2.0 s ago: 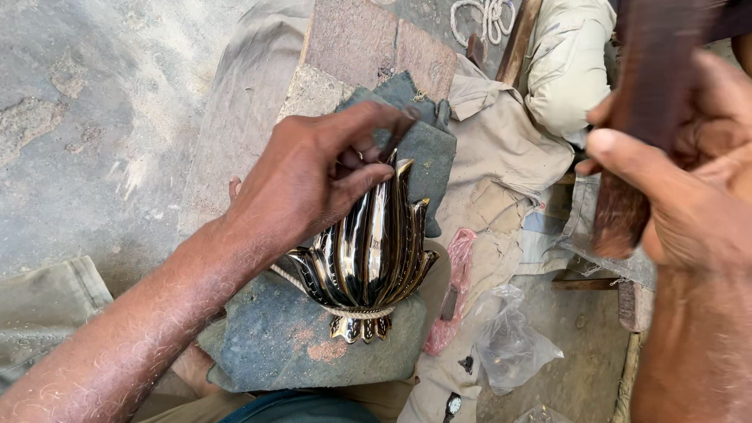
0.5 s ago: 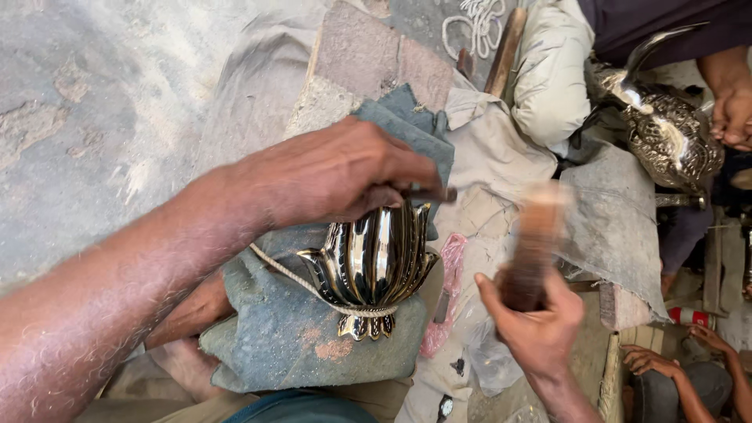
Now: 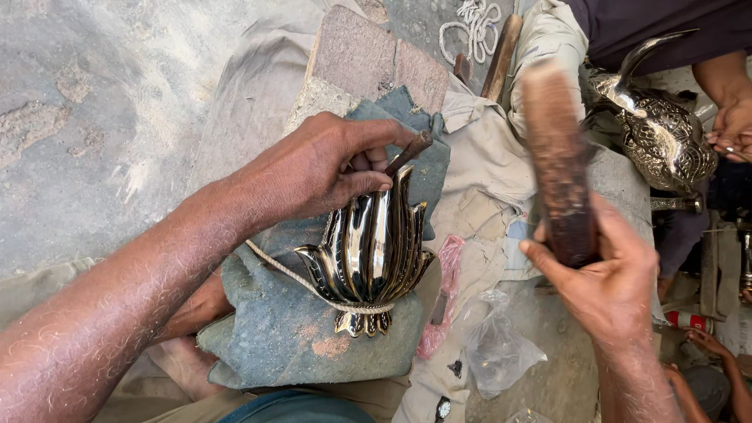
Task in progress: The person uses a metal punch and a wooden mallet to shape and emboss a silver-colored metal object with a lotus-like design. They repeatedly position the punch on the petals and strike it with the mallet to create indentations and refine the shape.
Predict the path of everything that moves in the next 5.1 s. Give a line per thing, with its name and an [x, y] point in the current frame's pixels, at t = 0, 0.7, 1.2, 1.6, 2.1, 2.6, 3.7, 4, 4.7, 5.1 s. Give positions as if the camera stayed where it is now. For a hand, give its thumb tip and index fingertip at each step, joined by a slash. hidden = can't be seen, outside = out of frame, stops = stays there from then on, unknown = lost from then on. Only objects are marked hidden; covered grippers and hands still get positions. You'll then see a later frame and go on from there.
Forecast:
dark metal punch: [405, 155] [371, 138] [362, 135] [382, 130] [407, 147] [433, 185] [420, 209] [418, 165] [388, 147] [365, 134]
wooden stick mallet: [559, 170] [493, 79] [547, 59] [556, 94] [564, 155] [509, 234] [553, 258] [645, 287] [530, 118] [474, 107]
left hand: [390, 188]/[419, 141] [374, 178]/[370, 137] [371, 174]/[361, 134] [379, 174]/[380, 134] [394, 183]/[405, 139] [403, 208]/[437, 172] [399, 220]/[441, 200] [401, 196]/[424, 166] [377, 181]/[388, 139] [366, 176]/[367, 129]
right hand: [529, 244]/[553, 192] [543, 154]/[534, 94] [517, 115]/[538, 35] [538, 134]/[551, 84] [524, 215]/[534, 188] [490, 290]/[510, 274] [497, 292]/[519, 281] [538, 283]/[562, 275] [546, 195]/[562, 128] [542, 178]/[526, 120]

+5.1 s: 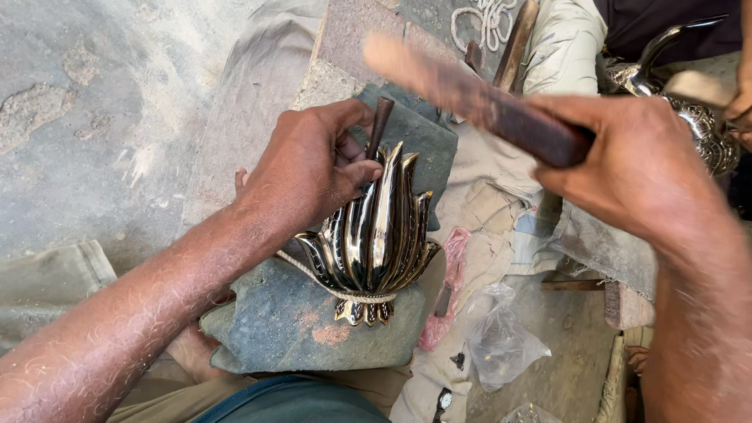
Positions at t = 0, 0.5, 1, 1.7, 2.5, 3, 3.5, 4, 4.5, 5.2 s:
dark metal punch: [377, 130] [372, 132] [405, 130] [426, 171] [440, 219] [401, 167] [391, 151] [371, 139] [385, 137] [413, 169]
wooden stick mallet: [488, 106] [533, 67] [619, 113] [552, 186] [507, 259] [611, 249] [574, 135] [475, 121] [583, 116] [530, 159]
left hand: [377, 173]/[379, 125] [377, 174]/[370, 140] [395, 171]/[398, 129] [409, 201]/[430, 154] [409, 230]/[458, 202] [388, 202]/[412, 158] [378, 193]/[390, 144] [372, 187]/[365, 144] [381, 180]/[385, 133] [397, 204]/[408, 166]
right hand: [555, 180]/[541, 120] [521, 128]/[533, 53] [587, 128]/[609, 82] [510, 239]/[521, 225] [487, 308]/[508, 305] [529, 286]/[540, 266] [554, 216]/[577, 171] [534, 170]/[513, 111] [559, 148]/[577, 91] [496, 212]/[506, 175]

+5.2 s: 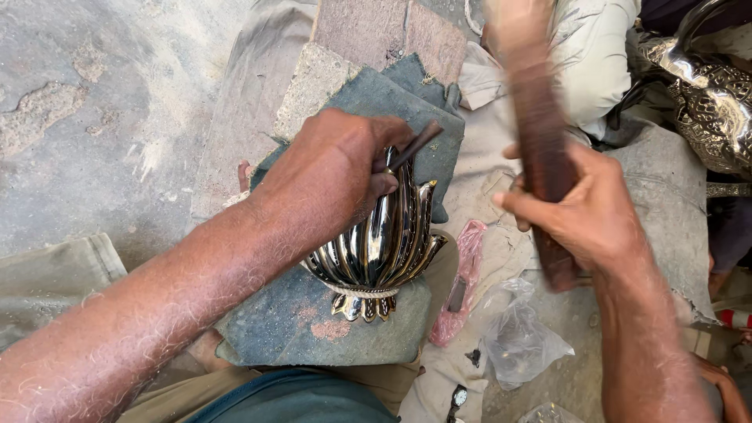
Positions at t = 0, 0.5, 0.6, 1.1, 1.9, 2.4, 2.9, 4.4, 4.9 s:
dark metal punch: [412, 148] [431, 190] [431, 197] [412, 211] [380, 143] [355, 133] [356, 135] [425, 216] [380, 159]
wooden stick mallet: [539, 135] [588, 240] [513, 245] [502, 263] [528, 112] [527, 61] [497, 102] [615, 280] [638, 228]
left hand: [397, 185]/[407, 145] [399, 212]/[433, 178] [398, 220]/[438, 183] [393, 226]/[433, 208] [372, 186]/[381, 144] [361, 181]/[352, 142] [366, 176]/[363, 126] [400, 233]/[444, 207] [376, 199]/[388, 150]
right hand: [503, 192]/[515, 153] [516, 271]/[534, 261] [491, 297]/[512, 288] [484, 301]/[508, 294] [551, 184]/[566, 118] [532, 129]/[539, 46] [542, 168]/[544, 101] [515, 293]/[537, 287] [548, 285]/[573, 241]

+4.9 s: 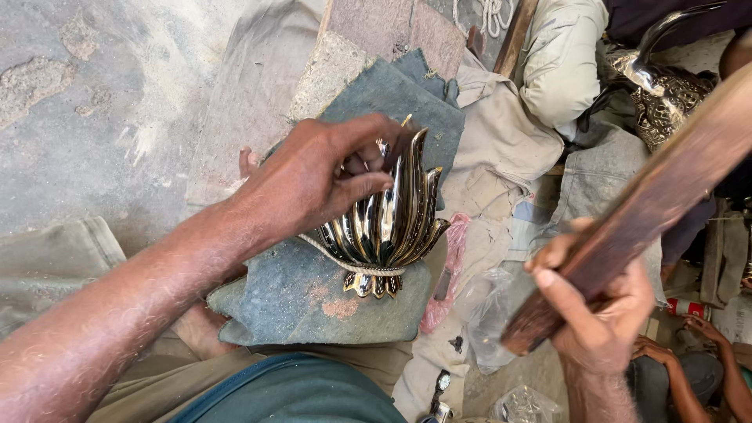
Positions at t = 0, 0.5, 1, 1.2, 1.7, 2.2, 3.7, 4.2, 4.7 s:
dark metal punch: [396, 147] [394, 140] [360, 132] [361, 129] [399, 138] [422, 155] [386, 137] [383, 141] [353, 141]
wooden stick mallet: [635, 217] [529, 120] [523, 63] [544, 63] [638, 109] [539, 168] [650, 263] [541, 102] [554, 55]
left hand: [390, 186]/[404, 138] [386, 180]/[398, 132] [368, 177]/[366, 142] [365, 175]/[357, 134] [393, 177]/[400, 129] [407, 188]/[425, 143] [379, 181]/[395, 127] [379, 180]/[386, 132] [363, 182]/[355, 137]
right hand: [550, 271]/[574, 229] [560, 190]/[573, 132] [510, 114]/[521, 22] [544, 115]/[554, 57] [585, 140]/[622, 83] [512, 228]/[520, 191] [579, 267]/[642, 233] [546, 162]/[561, 100] [512, 105]/[522, 37]

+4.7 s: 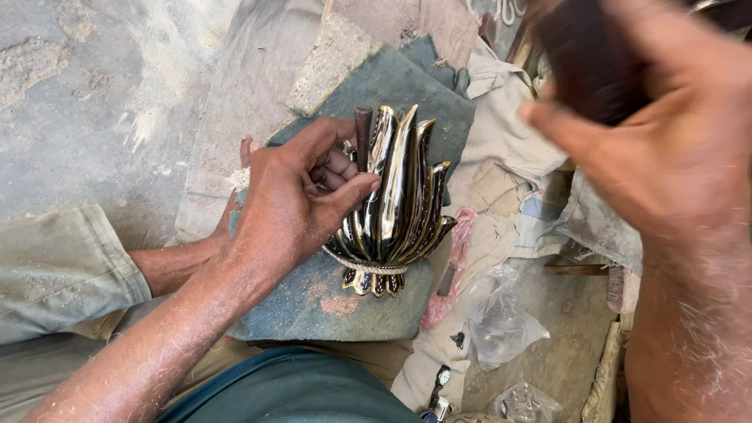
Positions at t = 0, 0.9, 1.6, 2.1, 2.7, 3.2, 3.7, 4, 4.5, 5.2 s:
dark metal punch: [363, 140] [420, 147] [449, 206] [438, 152] [380, 149] [364, 148] [349, 150] [401, 159] [425, 174] [436, 228]
wooden stick mallet: [587, 53] [614, 131] [567, 250] [609, 267] [571, 124] [483, 128] [494, 125] [662, 147] [520, 205] [544, 280]
left hand: [373, 183]/[365, 135] [403, 186]/[417, 138] [424, 227]/[466, 191] [415, 193]/[448, 151] [377, 191]/[385, 138] [368, 195]/[365, 141] [362, 192]/[346, 150] [389, 199]/[401, 152] [408, 208]/[428, 163] [414, 240]/[461, 215]
right hand: [536, 106]/[553, 32] [551, 197]/[558, 172] [499, 289]/[520, 282] [514, 289]/[537, 274] [579, 196]/[598, 137] [551, 155]/[530, 103] [590, 147]/[559, 98] [602, 172]/[643, 110] [512, 266]/[528, 244] [491, 307]/[510, 295]

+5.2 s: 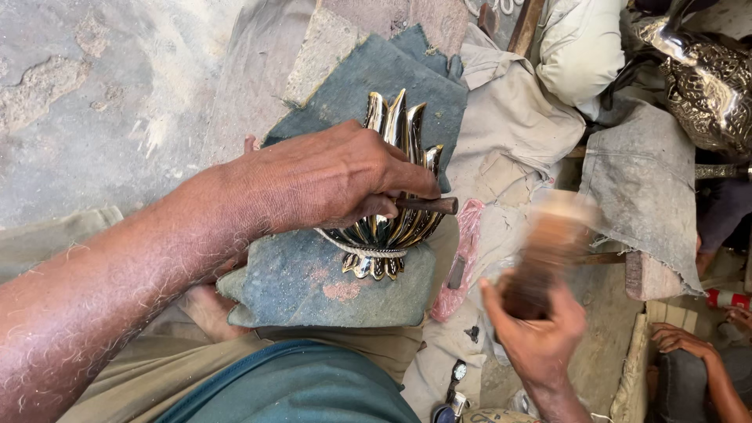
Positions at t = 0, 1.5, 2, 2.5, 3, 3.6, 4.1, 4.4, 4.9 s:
dark metal punch: [425, 204] [351, 148] [351, 144] [406, 157] [429, 204] [412, 191] [401, 195] [395, 189] [401, 173]
wooden stick mallet: [544, 261] [497, 83] [556, 92] [605, 146] [583, 242] [616, 281] [520, 225] [526, 215] [632, 179]
left hand: [404, 217]/[449, 191] [363, 186]/[347, 140] [369, 187]/[361, 141] [392, 192]/[411, 144] [401, 219]/[444, 192] [399, 216]/[428, 187] [389, 221]/[410, 186] [389, 215]/[404, 174] [383, 208]/[402, 161]
right hand: [492, 291]/[511, 278] [526, 127]/[514, 68] [553, 161]/[578, 104] [525, 224]/[547, 191] [499, 282]/[516, 277] [524, 294]/[544, 278] [540, 270]/[556, 220] [537, 277]/[575, 230] [538, 261]/[561, 234]

